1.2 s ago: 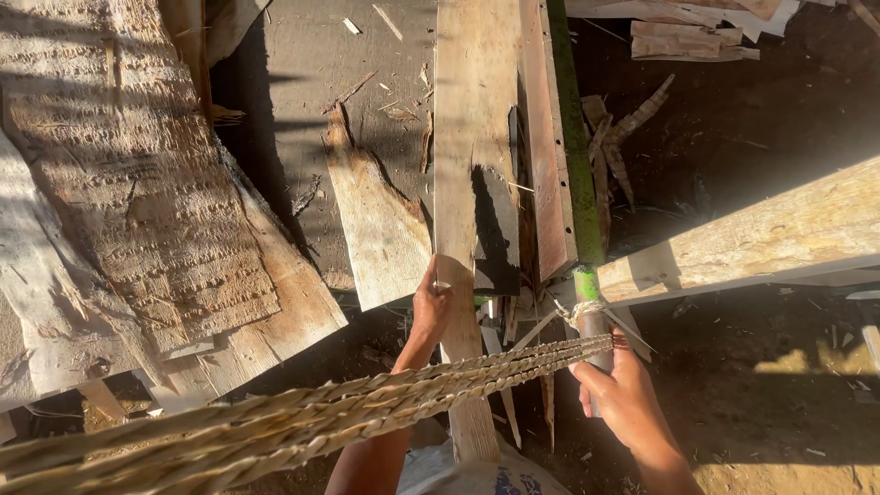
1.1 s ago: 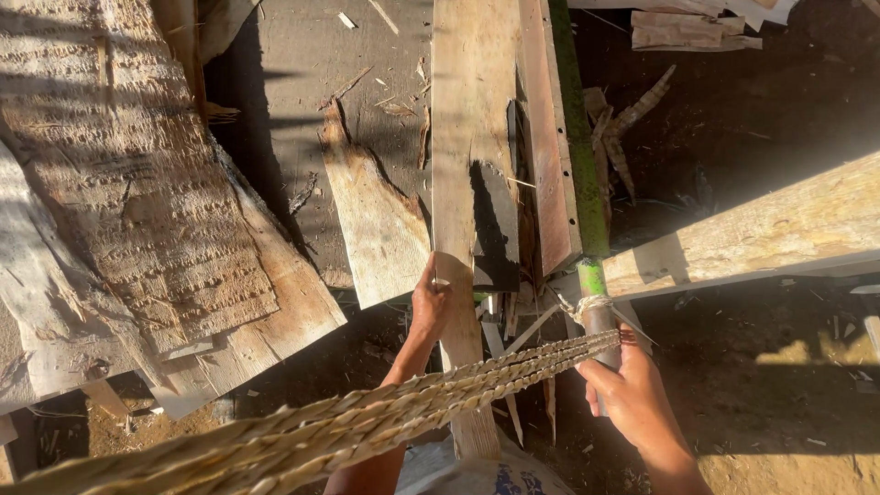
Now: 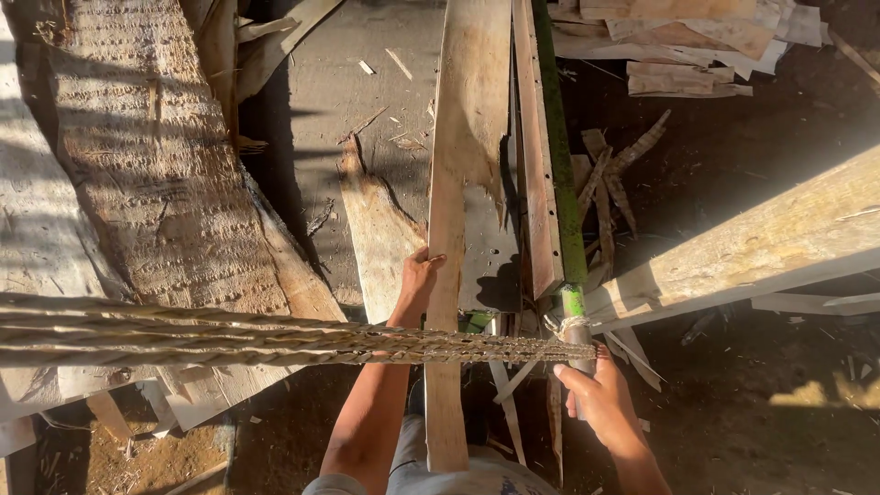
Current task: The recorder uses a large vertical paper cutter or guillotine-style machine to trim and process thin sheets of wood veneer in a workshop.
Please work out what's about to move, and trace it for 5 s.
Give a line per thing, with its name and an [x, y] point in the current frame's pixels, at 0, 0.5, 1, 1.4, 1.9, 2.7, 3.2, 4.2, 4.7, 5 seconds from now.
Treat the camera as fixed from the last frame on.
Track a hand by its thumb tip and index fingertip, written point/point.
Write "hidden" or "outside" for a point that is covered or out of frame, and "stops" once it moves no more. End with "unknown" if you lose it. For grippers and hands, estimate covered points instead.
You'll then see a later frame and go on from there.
long notched wood veneer strip: [457, 190] [440, 177] [455, 185] [470, 176] [492, 167] [480, 180] [481, 190] [492, 197] [491, 186] [490, 179]
green cutter lever with blade and metal handle: [554, 199] [554, 203] [552, 211] [554, 206] [555, 203] [554, 212] [556, 216] [558, 222] [559, 210] [558, 204]
left hand: [444, 256]/[443, 251] [447, 247]/[445, 214] [465, 354]/[439, 325] [489, 349]/[475, 302] [488, 385]/[490, 347] [485, 404]/[478, 356] [477, 475]/[474, 440] [473, 355]/[471, 339] unknown
right hand: [558, 367]/[568, 355] [559, 368]/[566, 353] [557, 368]/[567, 348] [559, 369]/[567, 346] [558, 369]/[567, 340] [561, 370]/[572, 343] [598, 368]/[571, 343] [500, 349]/[499, 333] [599, 373]/[570, 357] [563, 379]/[574, 353]

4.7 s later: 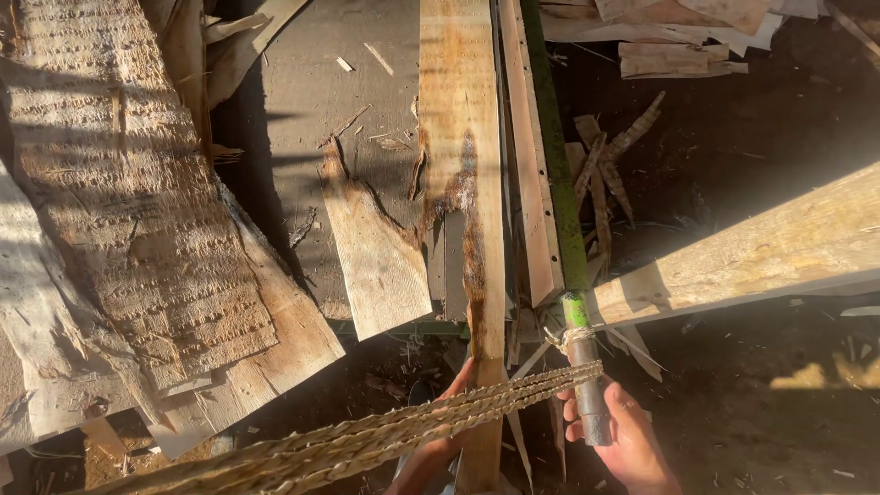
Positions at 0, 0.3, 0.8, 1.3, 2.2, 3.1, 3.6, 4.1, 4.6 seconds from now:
long notched wood veneer strip: [479, 182] [477, 175] [476, 162] [475, 159] [479, 130] [464, 136] [478, 156] [421, 185] [376, 165]
green cutter lever with blade and metal handle: [553, 209] [551, 206] [549, 209] [547, 212] [534, 209] [538, 202] [567, 204] stops
right hand: [601, 386]/[570, 365] [563, 396]/[574, 365] [560, 395]/[582, 348] [562, 393]/[582, 362] [549, 378]/[568, 347] [542, 375]/[553, 362] [506, 391]/[509, 380] [530, 433]/[518, 398] [534, 437]/[549, 414]

